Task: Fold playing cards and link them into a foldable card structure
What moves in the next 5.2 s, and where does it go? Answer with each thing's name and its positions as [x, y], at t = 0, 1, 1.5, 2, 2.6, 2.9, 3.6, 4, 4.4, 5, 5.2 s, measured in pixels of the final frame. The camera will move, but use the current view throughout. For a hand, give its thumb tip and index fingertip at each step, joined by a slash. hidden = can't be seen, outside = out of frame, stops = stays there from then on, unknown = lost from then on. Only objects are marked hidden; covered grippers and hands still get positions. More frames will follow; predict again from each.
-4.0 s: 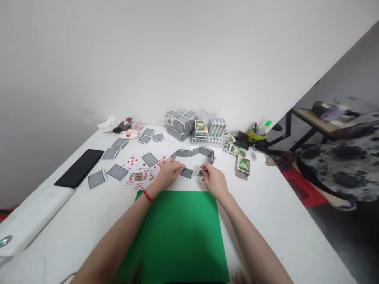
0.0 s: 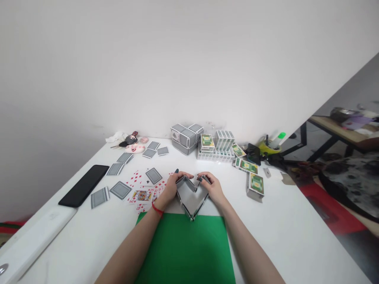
folded grey-backed playing card: [149, 153] [149, 153] [149, 153] [149, 153] [149, 153] [149, 153] [149, 153] [149, 153] [149, 153] [152, 154] [165, 156]
left hand: [179, 174]/[190, 179] [179, 184]/[190, 181] [184, 177]/[188, 183] [180, 185]/[192, 183] [179, 184]/[192, 179] [173, 177]/[181, 170] [176, 182]/[184, 177] [176, 181]/[186, 179] [162, 166]/[163, 160] [155, 158]/[149, 151] [166, 164]/[163, 153]
right hand: [201, 179]/[199, 177] [209, 175]/[199, 176] [203, 178]/[198, 181] [204, 178]/[198, 180] [205, 179]/[199, 180] [208, 179]/[202, 176] [214, 176]/[201, 177] [213, 176]/[201, 178] [213, 176]/[201, 178] [213, 176]/[201, 178] [216, 174]/[207, 171]

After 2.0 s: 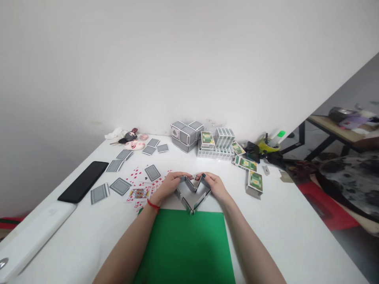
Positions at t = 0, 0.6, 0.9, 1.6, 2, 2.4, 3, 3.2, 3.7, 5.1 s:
heart-shaped ring of linked folded cards: [192, 193] [192, 194] [190, 191] [194, 195] [193, 195] [191, 194] [191, 194] [192, 194] [196, 201] [194, 196]
folded grey-backed playing card: [149, 150] [149, 150] [149, 150] [149, 150] [149, 150] [149, 150] [152, 151] [165, 153] [198, 182] [177, 180]
left hand: [180, 182]/[191, 180] [179, 180]/[192, 175] [173, 174]/[181, 166] [176, 178]/[184, 174] [175, 178]/[185, 176] [162, 163]/[163, 157] [155, 155]/[148, 148] [166, 160]/[163, 150] [200, 195]/[204, 177] [175, 186]/[174, 188]
right hand: [203, 175]/[197, 177] [205, 175]/[198, 177] [208, 176]/[202, 173] [214, 173]/[200, 174] [213, 173]/[201, 175] [212, 173]/[201, 175] [213, 173]/[201, 175] [216, 171]/[207, 168] [205, 182]/[202, 171] [203, 198]/[203, 199]

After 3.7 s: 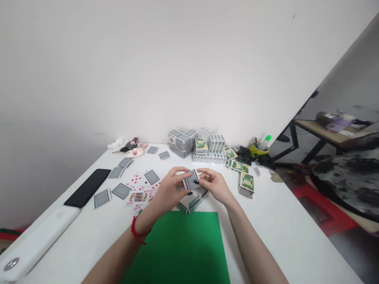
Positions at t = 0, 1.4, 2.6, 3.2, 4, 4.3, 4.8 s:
folded grey-backed playing card: [191, 181] [173, 181] [169, 187] [162, 201] stops
left hand: [193, 192]/[196, 177] [171, 185]/[170, 188] [162, 188]/[158, 179] [193, 207]/[197, 199] [194, 206]/[199, 205] [194, 205]/[197, 210] [199, 216]/[194, 190]
right hand: [197, 181]/[195, 172] [198, 197]/[198, 199] [201, 197]/[198, 196] [200, 194]/[194, 190] [202, 202]/[198, 205] [203, 201]/[202, 207] [202, 205]/[201, 190]

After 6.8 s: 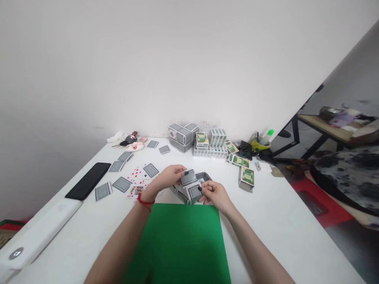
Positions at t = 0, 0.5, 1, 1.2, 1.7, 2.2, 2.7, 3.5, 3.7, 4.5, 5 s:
folded grey-backed playing card: [188, 177] [182, 171] [183, 177] [187, 178] [187, 178] [193, 181] [194, 186] [198, 190] [196, 188] [190, 187] [188, 188]
left hand: [188, 174]/[189, 176] [182, 172]/[189, 158] [187, 171]/[187, 171] [189, 171]/[189, 172] [190, 171]/[189, 172] [192, 172]/[192, 173] [194, 174]/[195, 176] [196, 184]/[199, 184] [193, 182]/[197, 178] [158, 170]/[154, 162] unknown
right hand: [199, 188]/[200, 189] [200, 188]/[200, 189] [200, 187]/[201, 189] [200, 188]/[201, 189] [200, 188]/[201, 189] [201, 187]/[201, 189] [199, 192]/[201, 183] [200, 198]/[201, 187] [200, 197]/[200, 186] [197, 196]/[199, 189] [194, 197]/[196, 191]

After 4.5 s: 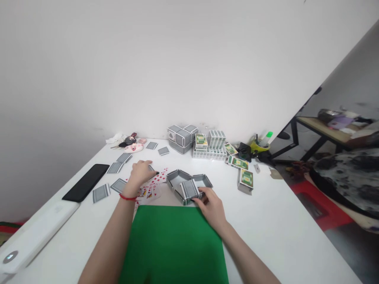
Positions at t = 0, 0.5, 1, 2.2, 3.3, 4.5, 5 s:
grey-backed playing card: [151, 170] [153, 172] [156, 174] [208, 184] [204, 189] [202, 188] [199, 188]
right hand: [195, 199]/[197, 191] [193, 200]/[195, 193] [204, 194]/[203, 189] [209, 184]/[212, 176] [206, 188]/[208, 181] [206, 190]/[206, 187] [204, 189]/[205, 187]

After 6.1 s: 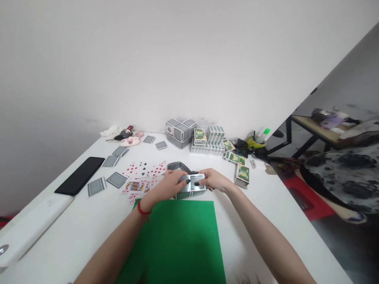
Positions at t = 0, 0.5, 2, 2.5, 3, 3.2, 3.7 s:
right hand: [197, 185]/[199, 183] [196, 181]/[199, 184] [194, 180]/[193, 180] [195, 196]/[191, 185] [185, 206]/[190, 188] [183, 203]/[190, 186] [188, 195]/[190, 181]

